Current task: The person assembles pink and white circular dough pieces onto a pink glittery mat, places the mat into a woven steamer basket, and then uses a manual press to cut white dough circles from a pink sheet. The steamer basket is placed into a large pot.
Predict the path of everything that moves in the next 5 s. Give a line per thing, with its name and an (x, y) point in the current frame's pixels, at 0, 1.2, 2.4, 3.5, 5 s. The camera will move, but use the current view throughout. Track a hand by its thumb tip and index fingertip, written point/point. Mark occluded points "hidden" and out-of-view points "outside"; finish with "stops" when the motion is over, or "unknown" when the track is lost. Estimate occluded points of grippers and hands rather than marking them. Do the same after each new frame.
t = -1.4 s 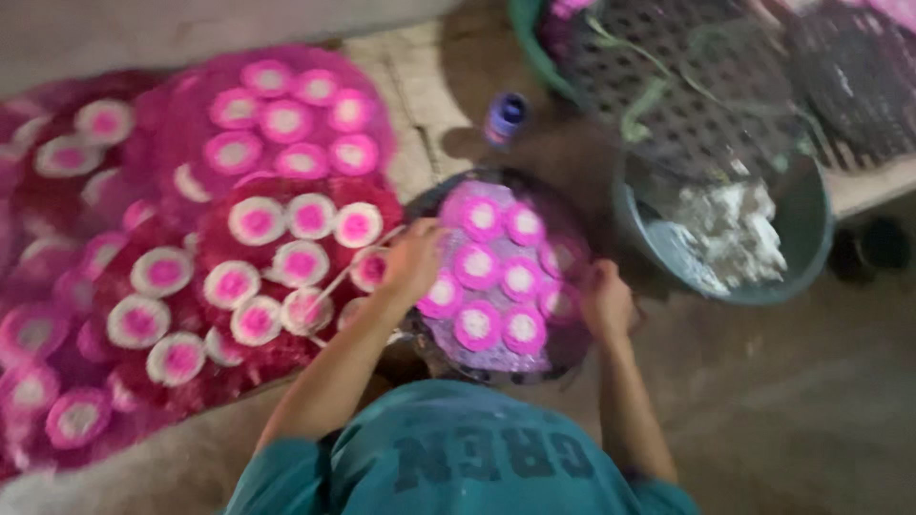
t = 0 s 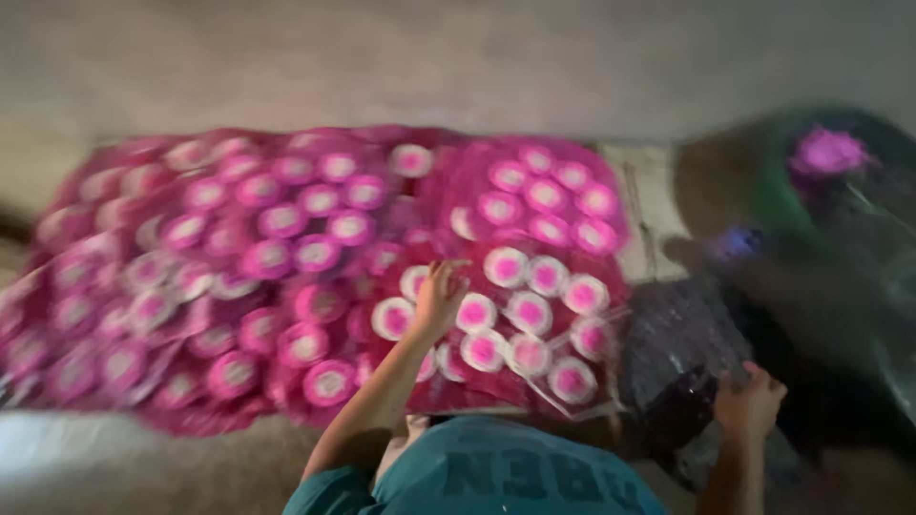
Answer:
woven steamer tray with blue rim: (690, 365) (721, 305) (875, 221) stops
stack of small purple cups: (736, 246) (736, 246) (736, 246) (736, 246) (712, 209)
small orange cup: hidden (761, 456) (761, 456) (701, 402) hidden
small blue cup: hidden hidden (678, 341) (692, 394) hidden
small dark blue cup: hidden hidden (803, 377) (775, 394) hidden
left hand: (465, 282)/(465, 265) (640, 203)/(655, 201) (680, 367)/(678, 312) (697, 416)/(696, 349) (629, 340)/(606, 296)
right hand: (724, 371)/(747, 359) outside (778, 389)/(803, 355) (755, 391)/(769, 373) (728, 206)/(789, 172)

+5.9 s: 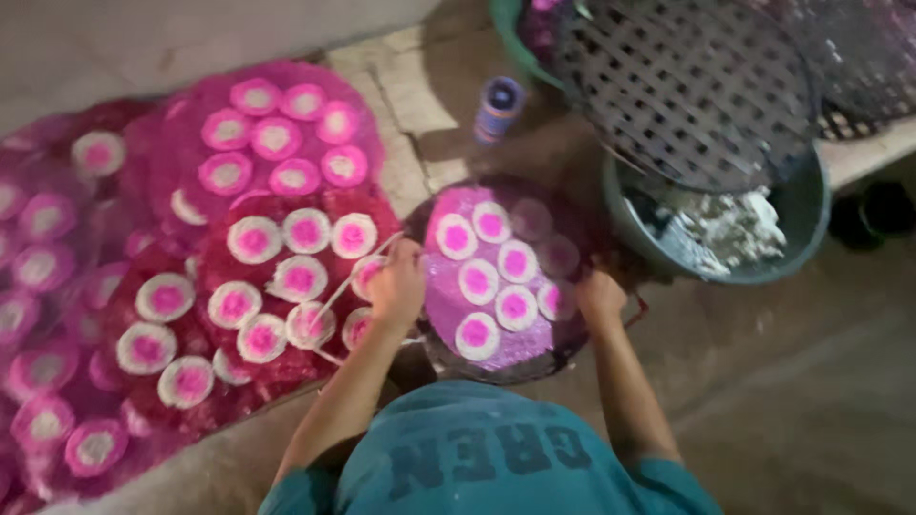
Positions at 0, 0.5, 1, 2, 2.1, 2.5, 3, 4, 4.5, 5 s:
pink mat with white-rimmed dough rounds: (497, 278) (528, 271) (153, 233) (36, 189) (36, 189) (36, 189) (36, 189) (36, 189) hidden hidden
woven steamer tray with red and white strings: (501, 283) (501, 283) (501, 283) (442, 278) (433, 294) (607, 389) outside (865, 51) outside outside
stack of small purple cups: (497, 112) (497, 112) (497, 112) (497, 112) (497, 112) (497, 112) (497, 112) (433, 76) (437, 47) outside
left hand: (428, 258)/(419, 254) (442, 249)/(437, 244) outside (283, 293)/(284, 275) (285, 290)/(288, 270) (476, 319)/(491, 310) (783, 313)/(773, 297) (414, 92)/(404, 85) (449, 62)/(411, 63) (753, 7)/outside
right hand: (587, 267)/(593, 257) (593, 242)/(595, 236) (191, 177)/(183, 166) (464, 361)/(463, 359) (478, 385)/(475, 384) (707, 514)/(692, 504) outside outside/(903, 97) outside (891, 22)/(892, 17)

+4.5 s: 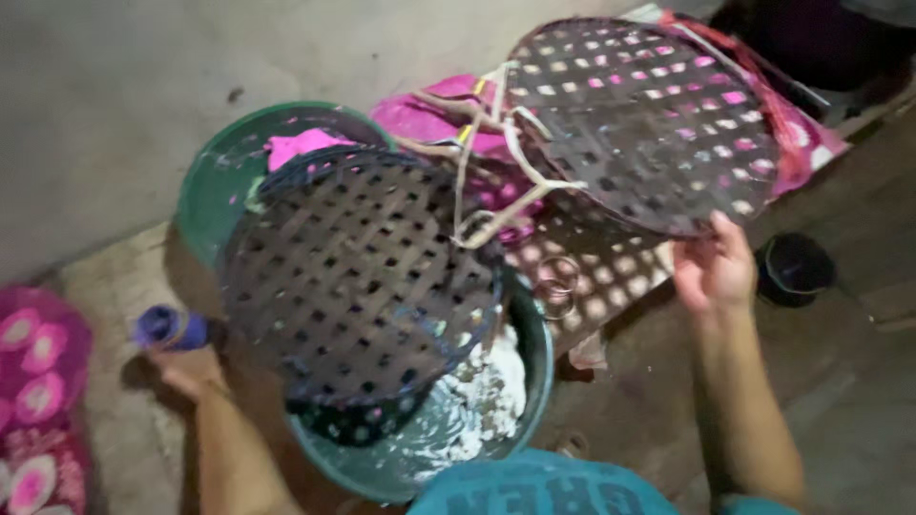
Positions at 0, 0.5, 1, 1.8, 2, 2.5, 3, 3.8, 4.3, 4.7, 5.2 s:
woven steamer tray with red and white strings: (641, 126) (632, 102) (642, 92) (620, 128) (630, 121) (614, 125) stops
stack of small purple cups: (172, 330) (326, 309) (532, 219) (496, 244) stops
pink mat with eight white-rimmed dough rounds: (731, 111) (731, 111) (731, 111) (731, 111) (731, 111) (731, 111) (731, 111) (740, 108) (750, 96) (756, 92) (757, 90)
left hand: (204, 329)/(175, 332) (386, 308)/(304, 317) (574, 221)/(532, 212) (576, 257)/(548, 249) (672, 204)/(661, 176) (662, 195)/(666, 177) (800, 103)/(790, 89) (781, 85)/(764, 71) (792, 78)/(775, 60) stops
right hand: (721, 222)/(707, 206) (699, 152)/(699, 146) (740, 133)/(733, 123) (711, 152)/(710, 145) (710, 155)/(708, 150) (781, 143)/(759, 162) (861, 30)/(857, 29) (806, 41)/(808, 36) (812, 36)/(816, 37) (815, 31)/(814, 27) (803, 41)/(806, 37)

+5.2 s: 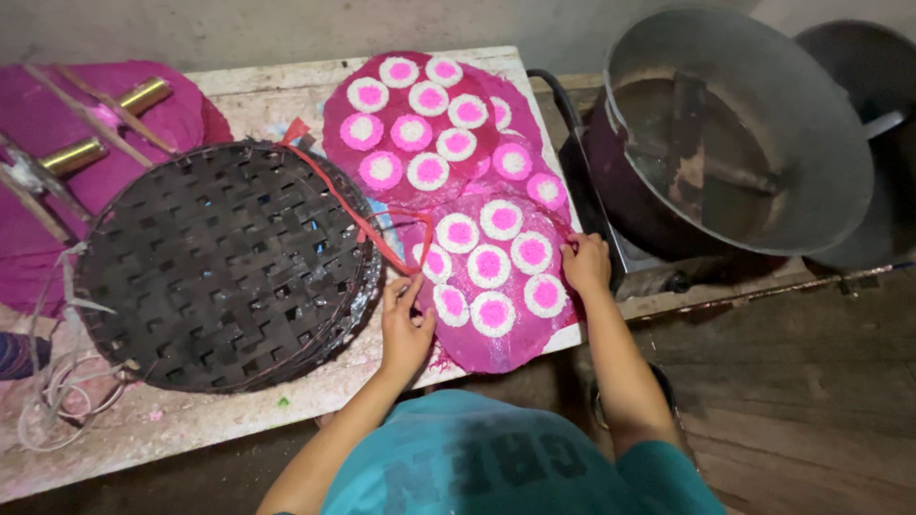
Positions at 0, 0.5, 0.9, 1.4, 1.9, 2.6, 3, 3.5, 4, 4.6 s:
stack of small purple cups: (23, 356) (23, 356) (23, 356) (23, 356) (23, 356) (23, 356) outside outside stops
small orange cup: hidden hidden hidden hidden hidden hidden hidden hidden (140, 289) (87, 210)
small blue cup: hidden hidden hidden hidden hidden hidden hidden (49, 298) (214, 347) (203, 351)
small dark blue cup: hidden hidden hidden hidden hidden hidden hidden hidden (160, 269) (223, 178)
pink mat with eight white-rimmed dough rounds: (491, 278) (490, 279) (489, 279) (536, 283) (493, 291) (201, 282) (144, 285) stops
left hand: (431, 310)/(422, 275) (431, 310)/(422, 274) (431, 310)/(423, 275) (459, 305)/(454, 261) (343, 274)/(342, 219) (79, 329)/(56, 289) outside outside (158, 374)/(62, 323) outside
right hand: (561, 247)/(569, 242) (566, 241)/(567, 240) (562, 236)/(565, 237) (614, 223)/(619, 219) (608, 214)/(620, 210) (303, 217)/(308, 211) (288, 218)/(291, 211) (207, 257)/(201, 240) (155, 259)/(155, 253) (225, 169)/(223, 160)

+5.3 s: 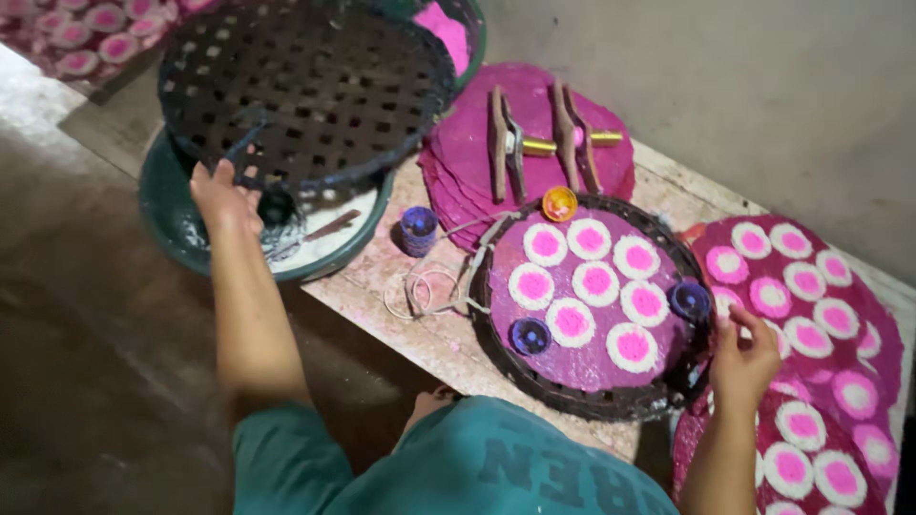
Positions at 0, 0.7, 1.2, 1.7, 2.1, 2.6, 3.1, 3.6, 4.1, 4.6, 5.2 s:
woven steamer tray with blue rim: (303, 93) (621, 289) (581, 286) (627, 297) stops
stack of small purple cups: (418, 230) (418, 230) (418, 230) (418, 230) (418, 230) (418, 230) (418, 230) (418, 230) (418, 230) (445, 221) (446, 223)
dark red mat with eight dough rounds: (780, 458) (780, 458) (780, 458) (780, 458) (799, 484) (812, 493) outside outside (654, 294) (636, 289) (636, 289)
left hand: (224, 158)/(211, 142) (498, 264)/(498, 240) (469, 278)/(460, 254) (631, 350)/(636, 329) (730, 472)/(722, 440) (753, 481)/(763, 463) outside/(865, 499) outside (570, 267)/(589, 230) (467, 245)/(441, 189) (467, 241)/(446, 193)
right hand: (724, 316)/(734, 305) (745, 372)/(767, 355) (696, 355)/(727, 340) (851, 474)/(884, 469) outside outside outside outside (792, 308)/(790, 305) (754, 304)/(764, 296) (760, 326)/(775, 315)

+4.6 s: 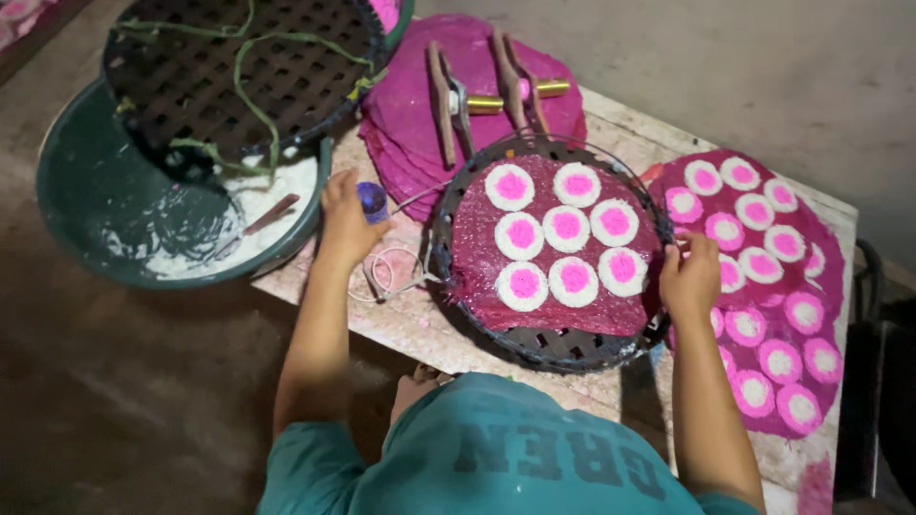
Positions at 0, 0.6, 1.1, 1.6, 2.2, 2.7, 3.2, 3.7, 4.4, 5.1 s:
small violet-blue cup: hidden hidden hidden (531, 167) (518, 152) (518, 152) (518, 152) (518, 152) hidden hidden
small dark blue cup: hidden hidden (518, 272) (537, 154) (652, 233) (643, 325) (606, 312) (606, 312) hidden hidden
woven steamer tray with green string: (243, 79) (243, 79) (243, 79) (243, 79) (243, 79) (243, 79) (243, 79) (198, 54) (527, 239) (521, 240)
left hand: (391, 223)/(354, 168) (391, 219)/(360, 172) (518, 306)/(501, 209) (475, 303)/(440, 218) (424, 251)/(424, 231) (442, 256)/(436, 238) (330, 214)/(286, 185) (165, 134)/(147, 123) (418, 258)/(410, 227) (401, 248)/(375, 212)
right hand: (671, 249)/(679, 240) (675, 269)/(688, 257) (517, 267)/(513, 251) (550, 157)/(553, 151) (659, 226)/(654, 218) (648, 323)/(648, 314) (658, 309)/(660, 296) (672, 311)/(675, 299) (614, 343)/(637, 317) (627, 355)/(654, 336)

